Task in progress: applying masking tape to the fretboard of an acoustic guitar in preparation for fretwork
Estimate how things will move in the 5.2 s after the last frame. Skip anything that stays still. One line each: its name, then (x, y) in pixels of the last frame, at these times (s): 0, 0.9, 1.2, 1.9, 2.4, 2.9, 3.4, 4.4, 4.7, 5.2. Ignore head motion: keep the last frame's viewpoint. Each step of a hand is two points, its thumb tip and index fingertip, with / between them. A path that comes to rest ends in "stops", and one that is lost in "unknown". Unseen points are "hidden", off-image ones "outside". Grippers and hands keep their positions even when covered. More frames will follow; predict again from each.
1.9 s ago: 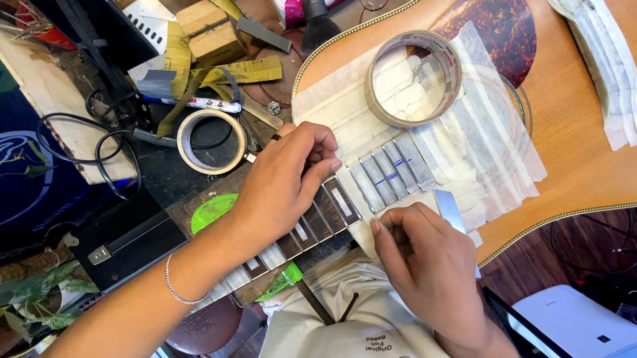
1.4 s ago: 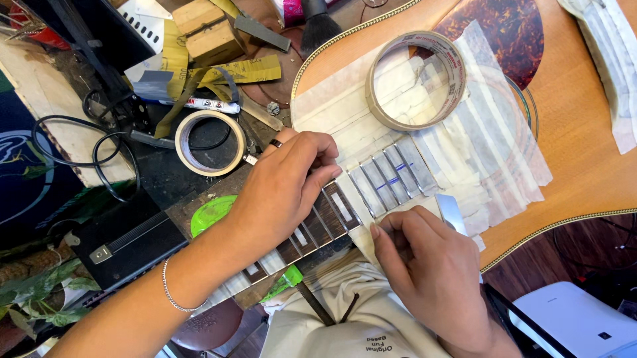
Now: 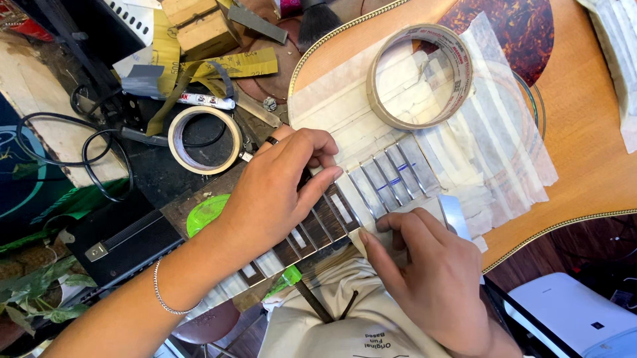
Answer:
right hand: (366, 237)/(383, 230) (376, 236)/(384, 243) (377, 235)/(385, 244) (375, 234)/(383, 244) (374, 234)/(384, 244) (374, 235)/(383, 244) (374, 235)/(383, 244) (375, 234)/(383, 245) (373, 233)/(386, 247) (381, 227)/(418, 251)

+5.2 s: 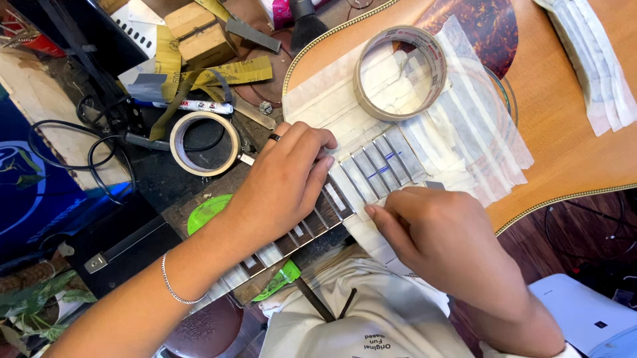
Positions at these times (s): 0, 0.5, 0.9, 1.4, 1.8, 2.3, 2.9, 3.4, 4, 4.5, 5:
right hand: (373, 211)/(409, 232) (356, 204)/(396, 220) (355, 198)/(397, 210) (348, 182)/(394, 191) (348, 177)/(393, 185) (348, 173)/(392, 180) (345, 175)/(388, 175) (348, 170)/(394, 174) (359, 195)/(403, 184) (352, 186)/(394, 181) (370, 213)/(401, 196)

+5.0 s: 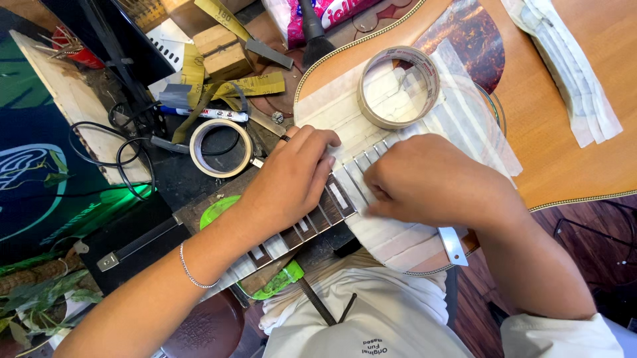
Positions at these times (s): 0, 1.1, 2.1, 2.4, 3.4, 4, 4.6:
silver snap-off knife blade: (449, 238) (449, 238) (449, 238) (449, 238) (439, 230) (381, 242) (344, 209)
left hand: (329, 162)/(336, 149) (338, 193)/(349, 187) (348, 218)/(360, 211) (345, 204)/(357, 205) (323, 168)/(334, 163) (343, 213)/(348, 187) (339, 184)/(341, 177)
right hand: (369, 212)/(398, 197) (450, 202)/(461, 221) (445, 198)/(457, 219) (446, 197)/(456, 220) (446, 252)/(475, 215) (404, 257)/(410, 259) (363, 229)/(363, 215)

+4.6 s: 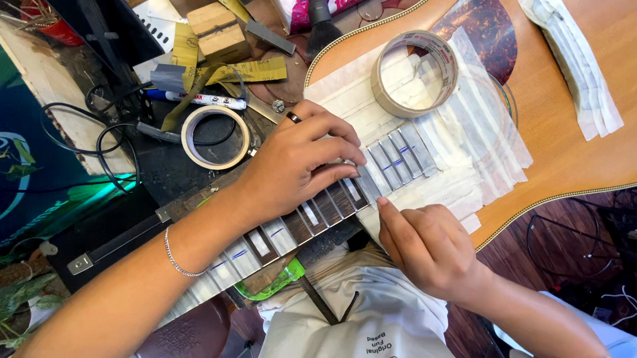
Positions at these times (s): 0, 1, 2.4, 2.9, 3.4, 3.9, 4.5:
silver snap-off knife blade: (374, 193) (366, 189) (372, 198) (383, 216) (396, 243) (362, 192) (368, 198)
left hand: (360, 169)/(362, 161) (352, 178)/(349, 146) (358, 180)/(351, 148) (358, 189)/(353, 149) (357, 188)/(353, 148) (353, 188)/(351, 131) (356, 189)/(353, 137)
right hand: (382, 218)/(383, 202) (391, 232)/(367, 198) (398, 246)/(377, 213) (392, 268)/(389, 230) (409, 280)/(401, 251) (386, 235)/(365, 203) (384, 245)/(372, 209)

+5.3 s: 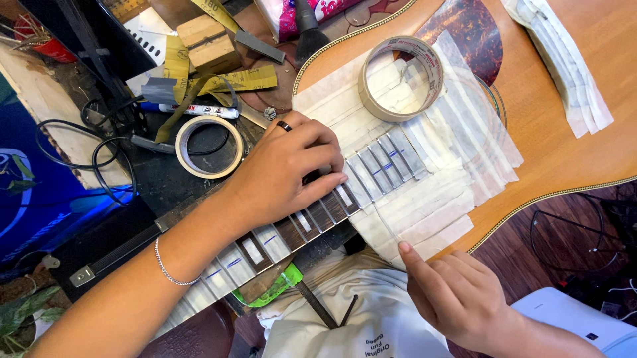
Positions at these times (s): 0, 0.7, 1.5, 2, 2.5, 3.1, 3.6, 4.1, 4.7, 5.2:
silver snap-off knife blade: (396, 237) (450, 208) (444, 205) (438, 203) (441, 204) (456, 198) (453, 201) (445, 203) (444, 200) (449, 195)
left hand: (344, 177)/(336, 171) (354, 199)/(353, 191) (331, 154)/(322, 152) (321, 169)/(332, 169) (366, 204)/(331, 166) (367, 203)/(361, 151) (375, 196)/(379, 150) (379, 201)/(369, 126) (383, 200)/(370, 133) (376, 200)/(387, 140)
right hand: (409, 270)/(405, 246) (457, 228)/(468, 213) (450, 224)/(461, 208) (444, 224)/(454, 204) (447, 224)/(457, 206) (464, 217)/(485, 190) (465, 218)/(479, 196) (449, 223)/(467, 199) (448, 219)/(460, 198) (448, 214)/(445, 199)

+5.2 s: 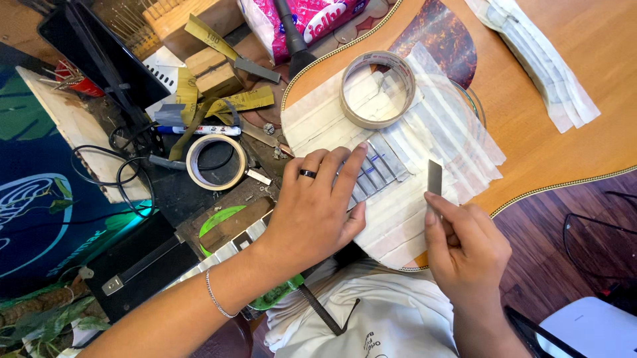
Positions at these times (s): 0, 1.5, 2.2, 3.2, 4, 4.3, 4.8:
wide roll of masking tape: (378, 89) (378, 89) (378, 89) (343, 135) (260, 320) (270, 306) (296, 305)
left hand: (360, 202)/(363, 145) (349, 210)/(353, 148) (349, 195)/(348, 135) (359, 176)/(354, 155) outside/(197, 321) (226, 342)/(230, 318) (247, 313)/(264, 295)
right hand: (432, 212)/(428, 198) (389, 210)/(390, 189) (488, 218)/(489, 206) (414, 279)/(429, 274) (309, 302)/(289, 315) (312, 299)/(295, 306) (321, 331)/(323, 317)

